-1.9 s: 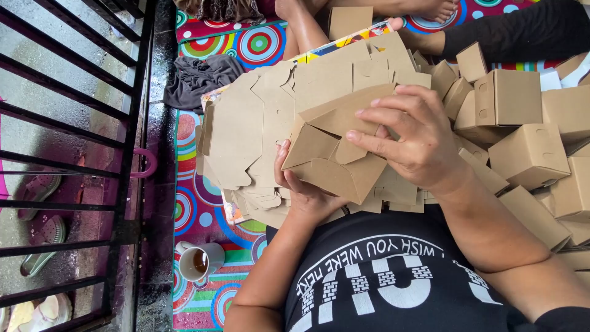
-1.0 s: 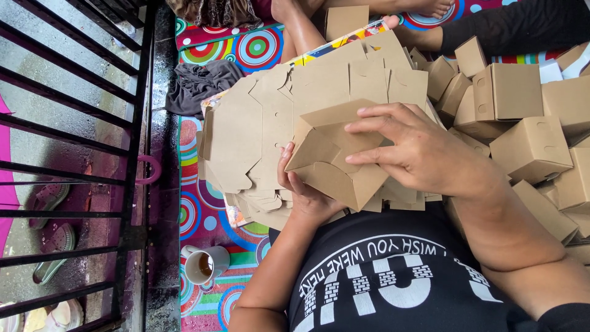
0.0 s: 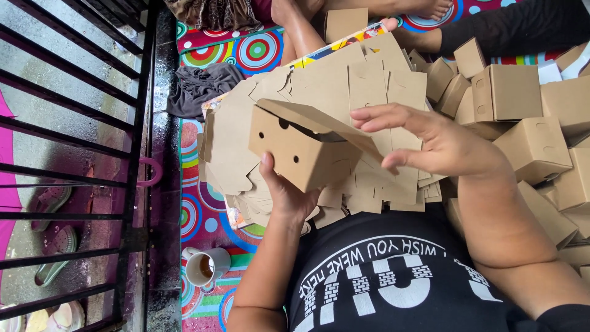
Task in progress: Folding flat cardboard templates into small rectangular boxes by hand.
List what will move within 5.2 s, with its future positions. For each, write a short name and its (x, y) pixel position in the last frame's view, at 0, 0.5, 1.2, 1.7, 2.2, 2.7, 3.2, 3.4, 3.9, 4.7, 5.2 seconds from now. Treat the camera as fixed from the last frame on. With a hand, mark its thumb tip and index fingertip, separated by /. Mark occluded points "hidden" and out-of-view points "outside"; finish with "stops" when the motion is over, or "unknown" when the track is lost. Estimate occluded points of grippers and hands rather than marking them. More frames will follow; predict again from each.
brown cardboard box: (309, 145) (313, 146) (321, 144) (322, 151) (329, 143) (334, 135) (335, 127) (334, 127) (331, 128) (349, 141) (379, 67)
left hand: (267, 154)/(299, 137) (281, 154)/(325, 138) (287, 148)/(335, 139) (296, 170)/(320, 150) (322, 170)/(268, 144) (328, 180)/(280, 134) (326, 174)/(278, 133) (323, 172)/(276, 133) (329, 171)/(278, 128) (323, 176)/(296, 133) (307, 172)/(281, 131)
right hand: (387, 162)/(366, 131) (361, 194)/(341, 173) (351, 168)/(341, 130) (367, 167)/(353, 111) (340, 178)/(348, 105) (339, 172)/(358, 96) (336, 178)/(348, 104) (338, 182)/(343, 107) (344, 184)/(339, 115) (372, 130)/(390, 76) (423, 91)/(413, 57)

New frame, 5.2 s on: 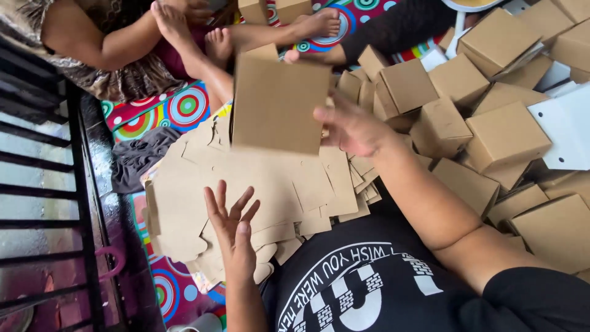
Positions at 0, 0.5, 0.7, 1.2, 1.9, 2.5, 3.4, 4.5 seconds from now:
brown cardboard box template: (249, 180) (249, 180) (249, 180) (249, 180) (220, 181) (214, 182) (200, 179) (205, 182)
left hand: (246, 220)/(210, 189) (261, 213)/(238, 185) (292, 217)/(269, 185) (295, 226)/(257, 190) (298, 223)/(249, 191) (299, 224)/(251, 191) (227, 200)/(226, 192) (223, 190)/(225, 186)
right hand: (321, 116)/(307, 86) (559, 31)/(533, 32) (474, 15)/(453, 5) (305, 146)/(311, 148) (306, 131)/(314, 116) (301, 131)/(302, 113) (304, 156)/(279, 116) (304, 158)/(297, 151)

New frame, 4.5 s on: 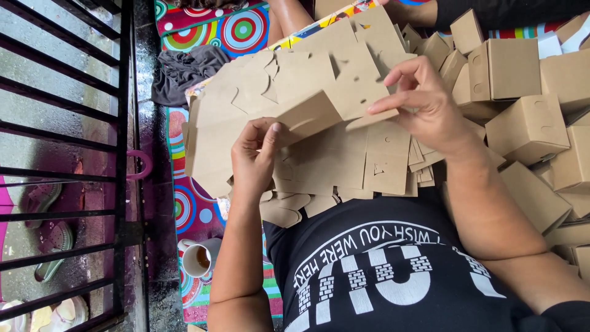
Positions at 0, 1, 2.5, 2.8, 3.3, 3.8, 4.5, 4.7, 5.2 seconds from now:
brown cardboard box template: (295, 103) (294, 115) (304, 108) (314, 107) (318, 112) (364, 145) (356, 142) (353, 152) (347, 161)
left hand: (278, 126)/(280, 123) (311, 140)/(310, 138) (321, 138)/(302, 114) (336, 146)/(330, 123) (301, 155)/(303, 154) (305, 164)/(314, 167) (313, 183)/(322, 184) (286, 218)/(316, 214) (333, 187)/(343, 188)
right hand: (375, 116)/(371, 106) (330, 131)/(341, 125) (365, 131)/(371, 111) (360, 134)/(365, 115) (388, 132)/(407, 87) (531, 123)/(438, 97) (368, 109)/(375, 117) (360, 107)/(371, 115) (338, 147)/(339, 123)

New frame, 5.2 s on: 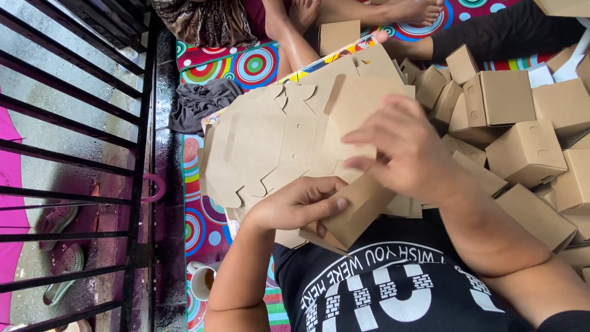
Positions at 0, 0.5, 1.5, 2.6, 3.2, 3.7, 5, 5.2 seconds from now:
brown cardboard box template: (355, 180) (357, 176) (349, 178) (352, 169) (325, 152) (288, 150) (322, 156) (320, 155)
left hand: (341, 203)/(351, 205) (331, 197)/(339, 202) (330, 188)/(326, 197) (348, 193)/(337, 172) (269, 189)/(331, 163) (237, 190)/(278, 148) (278, 170)/(335, 146) (270, 168)/(334, 150)
right hand: (346, 165)/(348, 143) (380, 148)/(361, 126) (361, 183)/(350, 167) (381, 211)/(345, 167) (349, 196)/(340, 159) (403, 124)/(412, 103) (344, 176)/(344, 138) (344, 171)/(342, 143)

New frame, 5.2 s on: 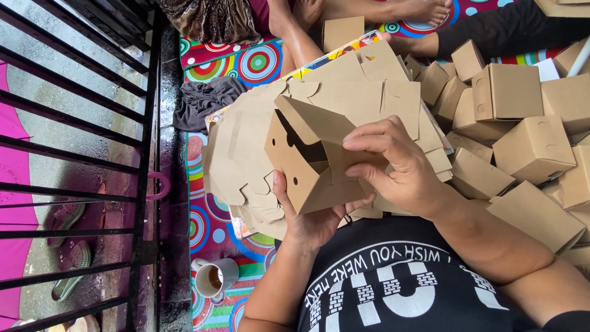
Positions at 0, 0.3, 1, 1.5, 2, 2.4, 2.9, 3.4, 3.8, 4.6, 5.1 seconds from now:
brown cardboard box template: (321, 155) (316, 157) (342, 176) (341, 176) (341, 176) (342, 178) (322, 182) (325, 151) (325, 153) (322, 156) (422, 41)
left hand: (271, 168)/(335, 150) (272, 179)/(326, 159) (378, 233)/(297, 160) (366, 215)/(308, 163) (362, 212)/(301, 168) (368, 218)/(304, 173) (314, 223)/(272, 153) (335, 186)/(268, 148) (315, 190)/(270, 153) (327, 200)/(268, 151) (301, 189)/(274, 149)
right hand: (345, 170)/(342, 142) (349, 192)/(340, 163) (370, 217)/(342, 133) (367, 186)/(338, 175) (378, 171)/(345, 163) (369, 165)/(354, 142) (363, 231)/(329, 147) (331, 196)/(340, 118) (335, 198)/(338, 122) (352, 161)/(358, 101) (448, 80)/(429, 70)

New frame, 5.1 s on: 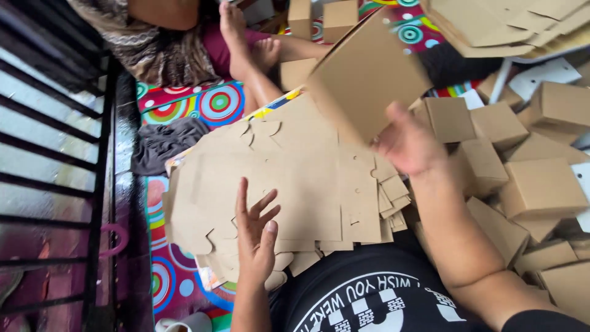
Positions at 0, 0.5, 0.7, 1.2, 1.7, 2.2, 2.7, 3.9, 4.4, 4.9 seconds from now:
brown cardboard box template: (281, 189) (281, 189) (281, 189) (272, 181) (250, 166) (235, 175) (221, 179) (215, 188) (251, 170) (299, 167)
left hand: (275, 222)/(245, 184) (310, 231)/(291, 194) (310, 240)/(285, 199) (323, 253)/(287, 199) (268, 198)/(269, 198) (284, 171)/(280, 173) (287, 177)/(285, 178) (287, 181)/(261, 163) (311, 182)/(309, 164) (267, 193)/(276, 207)
right hand: (395, 110)/(379, 102) (426, 89)/(432, 67) (372, 124)/(379, 113) (368, 134)/(369, 101) (370, 89)/(372, 59) (336, 140)/(332, 127) (315, 161)/(311, 155) (337, 163)/(334, 153) (331, 168)/(327, 158) (452, 126)/(455, 108)

